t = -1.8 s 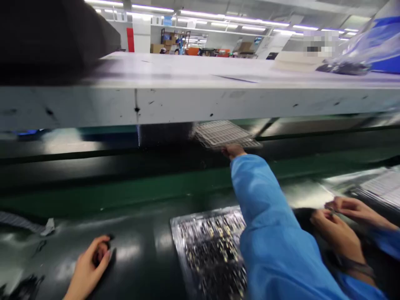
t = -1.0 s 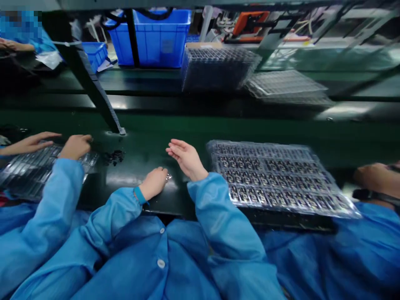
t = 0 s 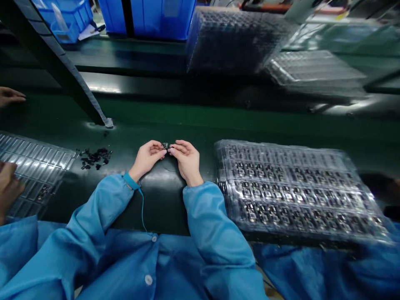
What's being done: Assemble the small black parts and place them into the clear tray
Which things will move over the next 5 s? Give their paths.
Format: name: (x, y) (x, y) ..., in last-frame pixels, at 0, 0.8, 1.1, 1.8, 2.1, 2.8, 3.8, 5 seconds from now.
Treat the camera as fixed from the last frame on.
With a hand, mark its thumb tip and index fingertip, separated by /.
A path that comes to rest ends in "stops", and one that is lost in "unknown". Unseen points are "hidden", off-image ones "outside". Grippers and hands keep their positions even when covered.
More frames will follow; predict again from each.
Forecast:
left hand: (168, 152)/(162, 148) (168, 154)/(164, 147) (168, 154)/(164, 147) (167, 154)/(161, 147) (167, 153)/(162, 147) (164, 152)/(164, 148) (167, 155)/(167, 152) (171, 157)/(170, 154)
right hand: (170, 150)/(176, 142) (171, 149)/(175, 147) (170, 149)/(172, 146) (168, 151)/(168, 150) (174, 149)/(171, 145) (169, 149)/(172, 147) stops

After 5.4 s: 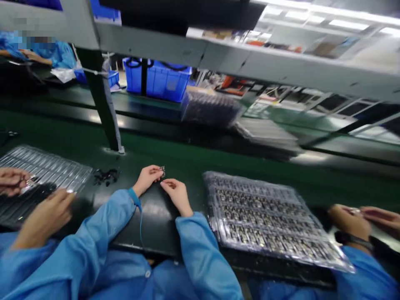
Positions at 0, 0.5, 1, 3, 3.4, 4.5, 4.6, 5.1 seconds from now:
small black and silver component: (162, 172) (161, 173) (224, 172) (216, 182) stops
small black plastic piece: hidden hidden hidden (153, 169) (172, 175) (175, 173) (175, 173) hidden
left hand: (164, 174)/(161, 173) (162, 176)/(160, 172) (161, 175)/(162, 174) (138, 199)/(141, 205) (167, 178)/(171, 172) (175, 174)/(174, 175) stops
right hand: (161, 184)/(162, 183) (162, 179)/(160, 180) (224, 180)/(224, 182) (153, 163)/(154, 164) (176, 173)/(178, 169) (175, 175)/(176, 173) (175, 176)/(175, 174) (201, 139)/(200, 140)

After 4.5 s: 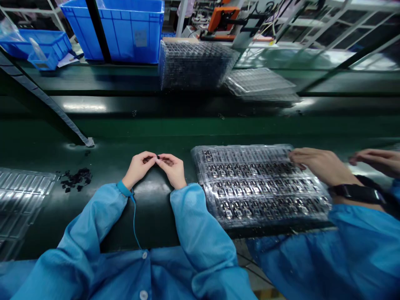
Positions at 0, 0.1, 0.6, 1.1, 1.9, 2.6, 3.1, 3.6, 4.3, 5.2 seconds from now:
small black and silver component: hidden hidden hidden hidden hidden (142, 151) (141, 158) (150, 158) (152, 157) (154, 159)
left hand: (157, 158)/(157, 158) (157, 159)/(157, 159) (156, 158)/(156, 159) (156, 159)/(157, 162) (157, 160)/(157, 162) (143, 146)/(147, 151) (150, 159)/(147, 159) (154, 163)/(153, 156) (154, 163)/(152, 157) (152, 164)/(153, 160)
right hand: (157, 160)/(159, 157) (157, 161)/(158, 158) (184, 106)/(183, 109) (226, 122)/(228, 121) (215, 131)/(215, 128) (145, 158)/(145, 156) (153, 160)/(157, 157) (155, 160)/(157, 154) (155, 160)/(158, 157) (156, 159)/(159, 157)

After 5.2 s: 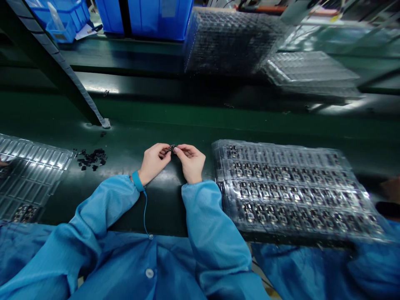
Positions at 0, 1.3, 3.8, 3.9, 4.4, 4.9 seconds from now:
small black and silver component: (173, 148) (168, 144) (241, 151) stops
small black plastic piece: hidden hidden (118, 146) (133, 142) hidden hidden
right hand: (175, 148)/(178, 146) (170, 153)/(172, 150) (123, 149)/(118, 147) (134, 143)/(132, 141) (233, 114)/(229, 110) (226, 111)/(224, 116)

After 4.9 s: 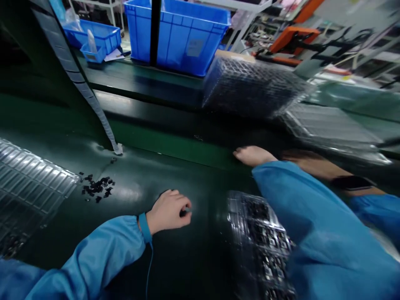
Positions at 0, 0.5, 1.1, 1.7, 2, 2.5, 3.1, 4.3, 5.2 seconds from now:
small black and silver component: (238, 151) (166, 158) (150, 171) (159, 176) (161, 179) (165, 185) (167, 187) (160, 187) (162, 198)
small black plastic piece: hidden hidden (178, 171) (172, 182) (169, 185) (166, 187) (167, 187) hidden hidden
left hand: (187, 212)/(189, 209) (168, 168)/(178, 178) (157, 176)/(154, 173) (160, 181)/(163, 174) (159, 181)/(163, 175) (165, 189)/(161, 182) (166, 192)/(163, 184) (163, 193)/(157, 180) (165, 195)/(164, 187)
right hand: (241, 154)/(238, 158) (193, 172)/(190, 172) (179, 174)/(176, 171) (173, 183)/(174, 178) (169, 186)/(171, 181) (165, 189)/(169, 182) (167, 190)/(171, 185) (165, 193)/(165, 186) (162, 203)/(161, 201)

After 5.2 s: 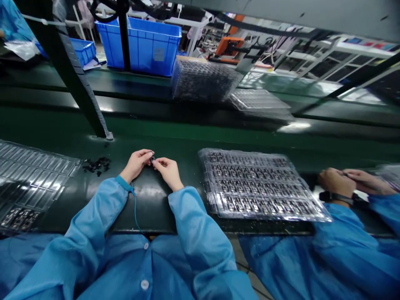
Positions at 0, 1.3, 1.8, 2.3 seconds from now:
small black and silver component: (152, 158) (231, 159) stops
left hand: (154, 155)/(153, 153) (155, 157)/(155, 156) (162, 166)/(162, 166) (163, 168)/(164, 166)
right hand: (153, 162)/(152, 163) (231, 161)/(236, 164) (246, 139)/(249, 139) (230, 117)/(233, 124)

